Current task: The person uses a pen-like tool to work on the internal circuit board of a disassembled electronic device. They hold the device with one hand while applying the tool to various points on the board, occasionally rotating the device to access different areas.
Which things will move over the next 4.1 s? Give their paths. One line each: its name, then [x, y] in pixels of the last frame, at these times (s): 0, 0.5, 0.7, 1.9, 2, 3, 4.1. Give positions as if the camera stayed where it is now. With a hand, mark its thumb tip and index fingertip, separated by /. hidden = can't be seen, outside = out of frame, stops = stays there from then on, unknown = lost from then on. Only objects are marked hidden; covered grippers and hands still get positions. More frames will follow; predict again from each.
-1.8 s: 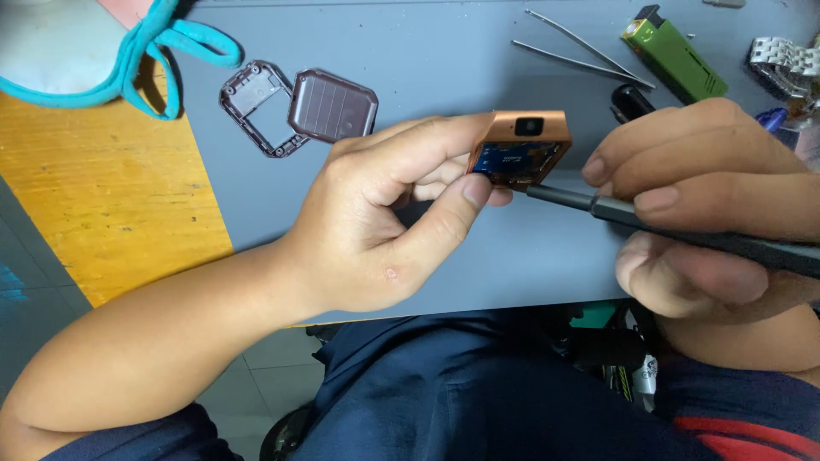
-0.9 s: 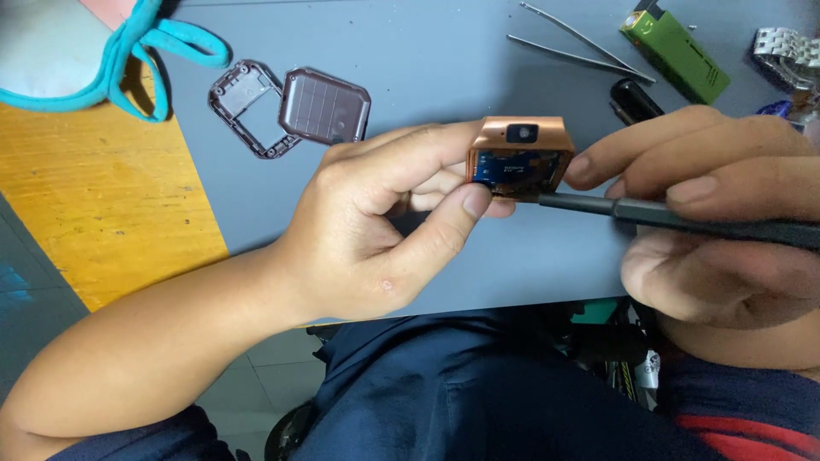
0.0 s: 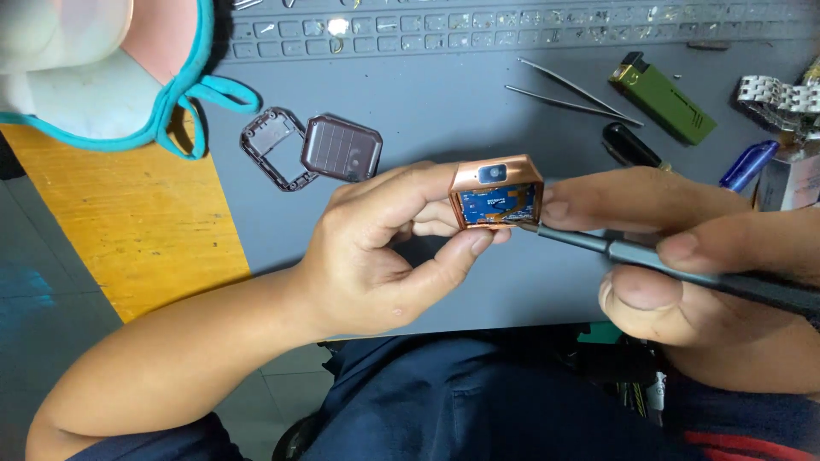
copper smartwatch body with circuit board: [497, 193] [500, 190] [502, 187] [493, 190] [493, 189] [493, 188] [479, 192]
dark gray pen-like precision screwdriver: [698, 271] [688, 279] [686, 278] [640, 321] [638, 321] [636, 306] [670, 266]
left hand: [485, 241]/[490, 166] [486, 239]/[482, 166] [481, 235]/[478, 165] [471, 226]/[475, 177] [473, 225]/[477, 176] [471, 225]/[476, 183] [472, 221]/[471, 217]
right hand: [616, 277]/[653, 253] [608, 279]/[652, 267] [604, 281]/[641, 258] [576, 306]/[595, 288] [569, 304]/[594, 284] [544, 292]/[580, 260] [672, 292]/[660, 247]

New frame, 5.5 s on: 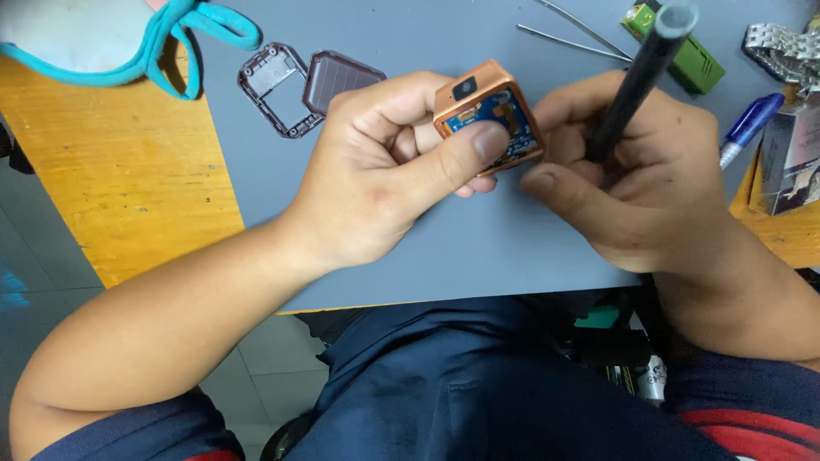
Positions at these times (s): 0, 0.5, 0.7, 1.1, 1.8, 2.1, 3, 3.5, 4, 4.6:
copper smartwatch body with circuit board: [488, 120] [498, 137] [504, 140] [499, 138] [504, 145] [506, 149] [511, 150] [511, 154] [515, 156] [519, 159]
dark gray pen-like precision screwdriver: [630, 99] [623, 123] [624, 101] [616, 104] [610, 117] [608, 119] [608, 118] [613, 120] [616, 125] [657, 152]
left hand: [494, 142]/[498, 135] [479, 142]/[489, 31] [511, 188]/[518, 55] [521, 192]/[523, 68] [522, 195]/[523, 76] [520, 199]/[526, 81] [522, 201]/[526, 87] [533, 206]/[530, 105] [530, 203]/[528, 99] [531, 227]/[529, 110]
right hand: [526, 177]/[535, 120] [541, 161]/[541, 139] [550, 158]/[546, 146] [558, 147]/[561, 153] [564, 152]/[567, 163] [567, 156]/[576, 171] [568, 158]/[570, 168] [570, 154]/[576, 167] [570, 156]/[570, 168] [584, 144]/[579, 105]

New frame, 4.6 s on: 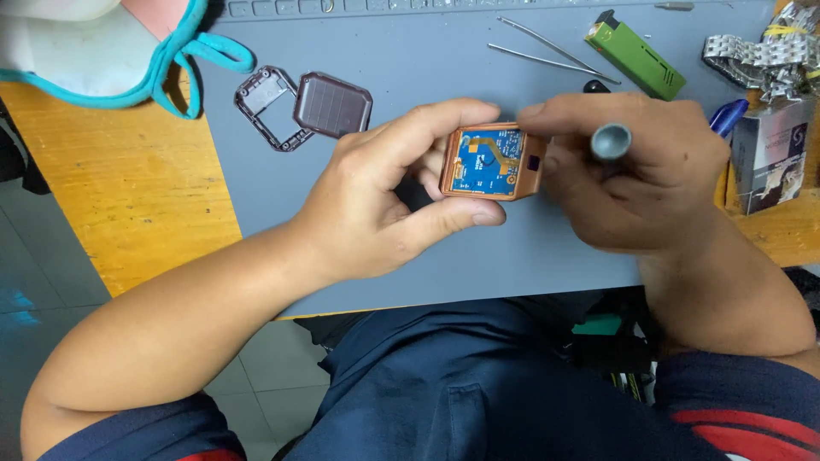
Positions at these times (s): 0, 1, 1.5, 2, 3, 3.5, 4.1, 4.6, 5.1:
copper smartwatch body with circuit board: [491, 163] [472, 174] [469, 173] [475, 169] stops
dark gray pen-like precision screwdriver: [607, 151] [524, 146] [577, 97] [604, 61] outside outside [651, 124] [658, 197] [667, 214]
left hand: [495, 222]/[487, 116] [464, 180]/[443, 158] [458, 173]/[459, 140] [478, 178]/[468, 138] [430, 389]/[463, 413] [453, 382]/[487, 403] [469, 140]/[492, 141] [454, 114]/[473, 130] [460, 152]/[460, 142]
right hand: [544, 146]/[537, 111] [506, 150]/[486, 141] [542, 102]/[528, 101] outside/[655, 32] outside outside [613, 132]/[591, 112] [594, 194]/[599, 163] [621, 215]/[612, 187]

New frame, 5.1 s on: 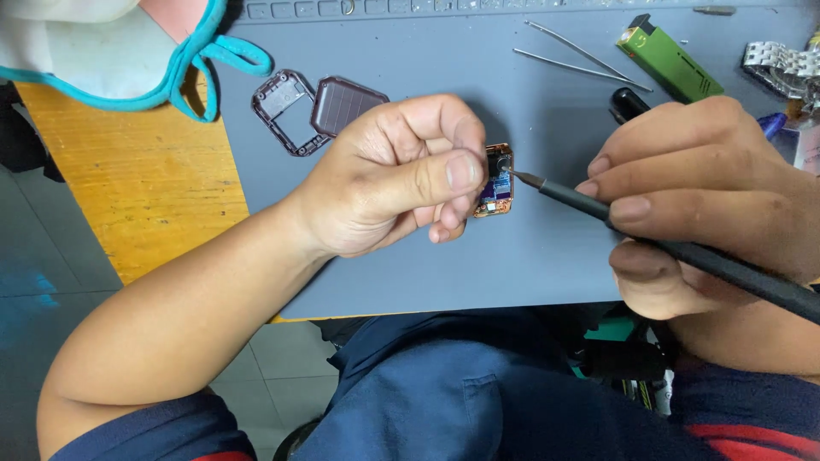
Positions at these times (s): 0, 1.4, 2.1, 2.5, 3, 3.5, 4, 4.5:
dark gray pen-like precision screwdriver: [685, 250] [600, 260] [634, 197] [612, 203] [596, 204] [593, 196] [583, 196] [593, 191]
left hand: [471, 175]/[471, 164] [472, 154]/[455, 158] [478, 278]/[480, 276] [463, 241]/[478, 224] [464, 236]/[477, 224] [468, 232]/[478, 218] [475, 240]/[477, 228] [497, 269]/[482, 235]
right hand: [637, 247]/[628, 216] [532, 246]/[547, 209] [542, 200]/[567, 155] [509, 217]/[534, 162] [506, 212]/[519, 158] [493, 207]/[513, 168] [488, 199]/[516, 160] [573, 208]/[533, 141]

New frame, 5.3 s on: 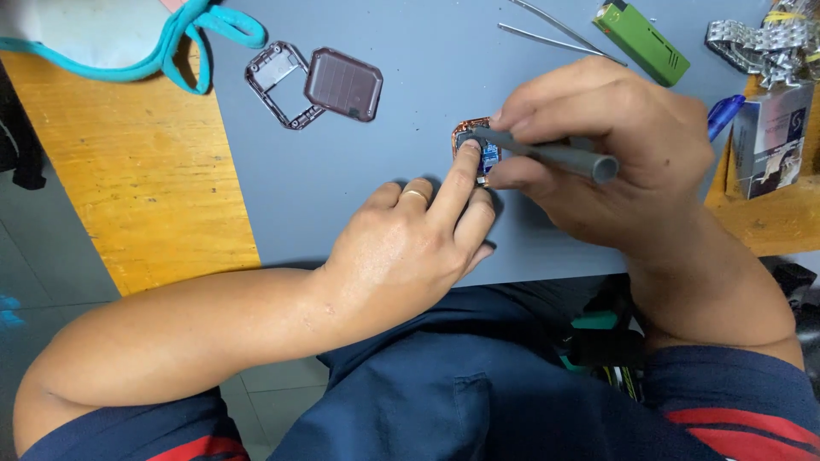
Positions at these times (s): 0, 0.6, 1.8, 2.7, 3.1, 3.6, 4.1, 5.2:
dark gray pen-like precision screwdriver: [538, 150] [537, 150] [566, 126] [549, 130] [554, 130] [554, 131] [549, 137] [541, 142]
right hand: [494, 180]/[523, 132] [489, 173]/[540, 128] [479, 123]/[482, 139] [520, 144]/[567, 93] [512, 153]/[576, 98] [500, 172]/[586, 97] [496, 154]/[548, 92] [487, 163]/[506, 115]

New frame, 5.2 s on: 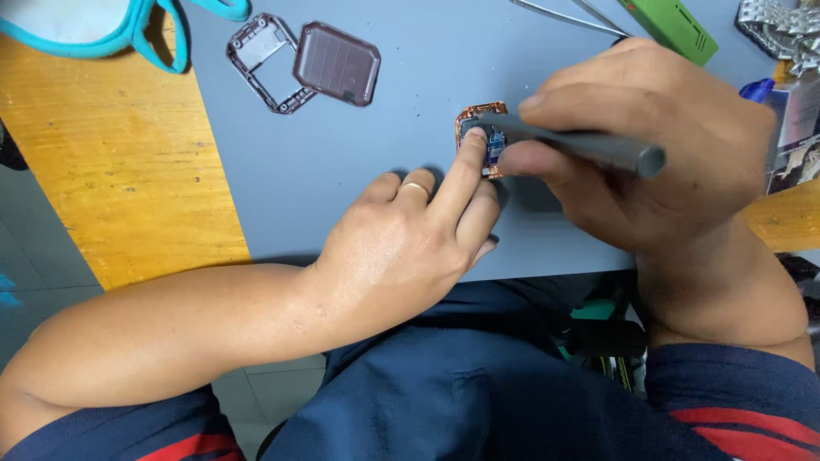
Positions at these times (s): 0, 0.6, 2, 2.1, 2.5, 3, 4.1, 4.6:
copper smartwatch body with circuit board: [482, 141] [482, 141] [482, 141] [482, 141] [483, 141] [518, 137] [505, 126] [508, 128]
dark gray pen-like precision screwdriver: [564, 138] [567, 139] [579, 137] [667, 112] [568, 92] [548, 120] stops
left hand: [484, 233]/[469, 189] [485, 234]/[475, 186] [488, 233]/[474, 185] [491, 225]/[474, 193] [474, 141]/[467, 83] [492, 159]/[512, 133] [487, 147]/[487, 93] [497, 145]/[490, 120]
right hand: [500, 161]/[524, 106] [493, 150]/[542, 110] [510, 148]/[527, 113] [615, 102]/[599, 110] [533, 100]/[600, 104] [517, 143]/[511, 117] [519, 140]/[513, 96] [517, 145]/[510, 114]

